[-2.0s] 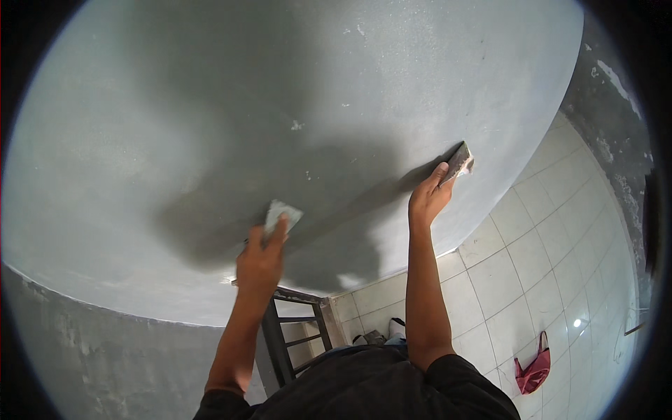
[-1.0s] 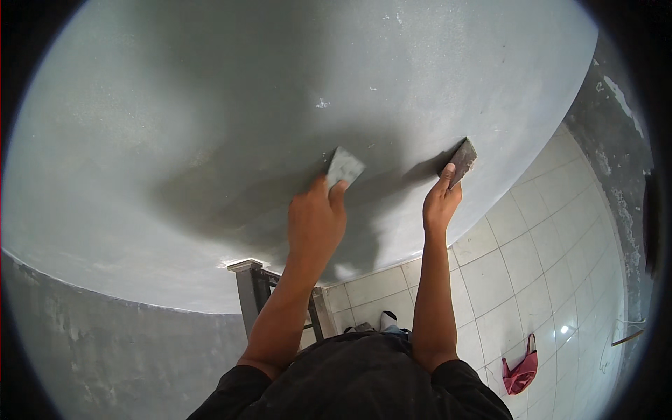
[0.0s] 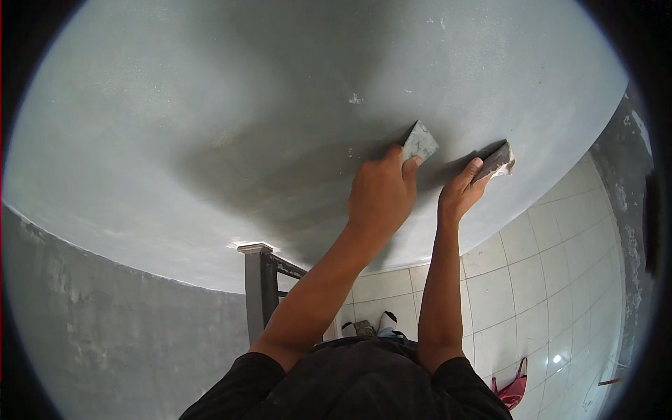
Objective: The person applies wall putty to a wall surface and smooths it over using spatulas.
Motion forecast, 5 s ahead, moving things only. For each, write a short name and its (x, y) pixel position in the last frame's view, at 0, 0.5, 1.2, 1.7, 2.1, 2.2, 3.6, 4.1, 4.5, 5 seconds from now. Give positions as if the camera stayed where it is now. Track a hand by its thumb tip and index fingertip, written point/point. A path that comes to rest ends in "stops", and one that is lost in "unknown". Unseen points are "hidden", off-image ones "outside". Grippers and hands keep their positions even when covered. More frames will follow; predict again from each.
metal putty knife: (418, 145) (394, 159) (413, 147) (396, 164) (351, 179) (322, 189) (219, 192) (220, 195) (224, 189) (212, 193)
folded sandpaper sheet: (495, 163) (508, 156) (506, 156) (507, 159) (520, 154) (522, 154) (347, 73) (481, 42) (560, 149) (563, 108)
left hand: (408, 162)/(391, 168) (394, 172)/(381, 177) (406, 165)/(395, 170) (399, 174)/(392, 179) (356, 191)/(349, 198) (327, 198)/(323, 203) (225, 196)/(224, 199) (223, 198)/(223, 200) (229, 194)/(228, 198) (218, 197)/(218, 202)
right hand: (481, 159)/(495, 155) (493, 152)/(516, 150) (494, 154)/(503, 149) (490, 155)/(508, 151) (511, 149)/(518, 146) (506, 149)/(514, 150) (355, 100)/(355, 60) (435, 64)/(469, 35) (558, 142)/(552, 139) (546, 107)/(551, 104)

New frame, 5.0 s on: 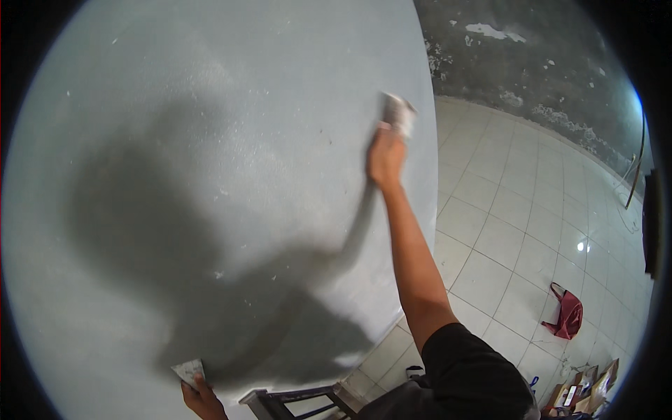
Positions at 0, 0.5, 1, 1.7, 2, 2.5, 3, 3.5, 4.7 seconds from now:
metal putty knife: (190, 373) (185, 377) (182, 380) (179, 381) (181, 377) (172, 381) (171, 379) (173, 379) (186, 371)
folded sandpaper sheet: (397, 115) (362, 73) (398, 81) (426, 110) (437, 190) (430, 187) (427, 213) (427, 230) (395, 225)
left hand: (196, 374)/(199, 377) (188, 379)/(193, 381) (188, 381)/(193, 386) (185, 384)/(191, 389) (185, 383)/(191, 387) (180, 385)/(187, 389) (178, 384)/(185, 389) (174, 379)/(180, 387) (187, 373)/(194, 378)
right hand: (382, 131)/(386, 121) (354, 94)/(363, 68) (392, 96)/(398, 79) (417, 121)/(426, 114) (434, 179)/(439, 178) (431, 178)/(433, 177) (421, 207)/(426, 208) (421, 223)/(420, 230) (385, 221)/(393, 216)

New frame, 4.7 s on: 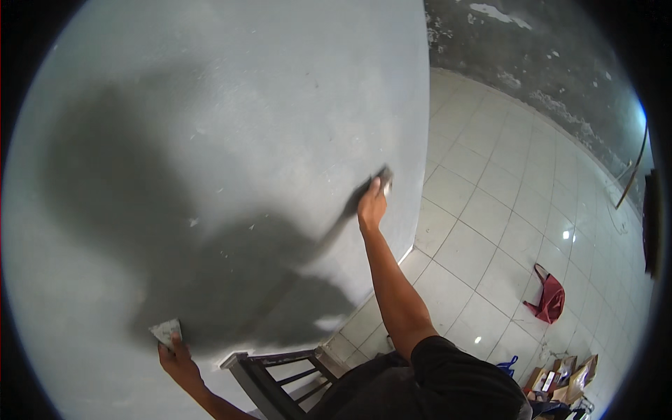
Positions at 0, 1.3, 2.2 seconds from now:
metal putty knife: (167, 334) (178, 323) (180, 320)
folded sandpaper sheet: (383, 182) (349, 189) (233, 283)
left hand: (168, 336)/(175, 341) (179, 326)/(181, 328) (185, 321)/(186, 324)
right hand: (373, 176)/(381, 172) (323, 206)/(336, 188) (246, 293)/(224, 275)

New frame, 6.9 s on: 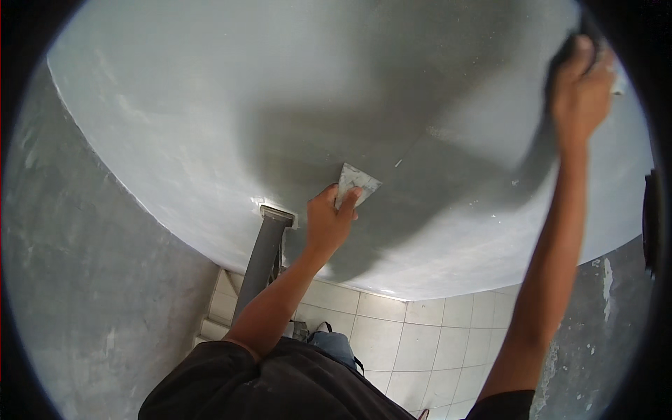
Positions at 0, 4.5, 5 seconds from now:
metal putty knife: (354, 187) (391, 140) (404, 122)
left hand: (362, 189)/(358, 196) (398, 144)/(396, 154) (407, 131)/(404, 144)

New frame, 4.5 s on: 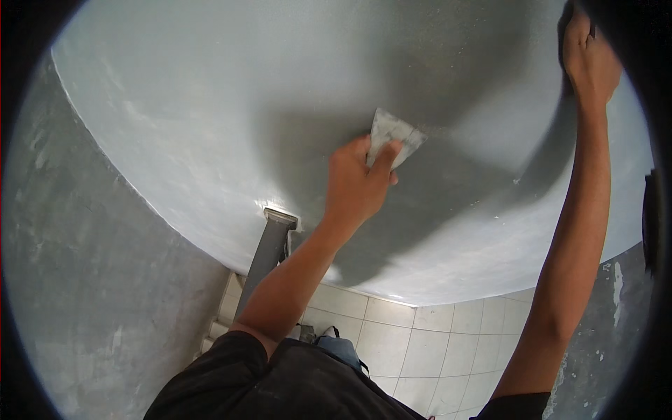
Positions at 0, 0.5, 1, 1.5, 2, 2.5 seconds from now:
metal putty knife: (391, 140) (403, 121) (346, 197) (313, 185) (313, 177) (216, 183)
folded sandpaper sheet: hidden hidden hidden (444, 150) (381, 150) (456, 41)
left hand: (398, 143)/(396, 154) (406, 130)/(404, 144) (343, 198)/(344, 207) (316, 195)/(321, 193) (314, 189)/(316, 194) (214, 192)/(221, 191)

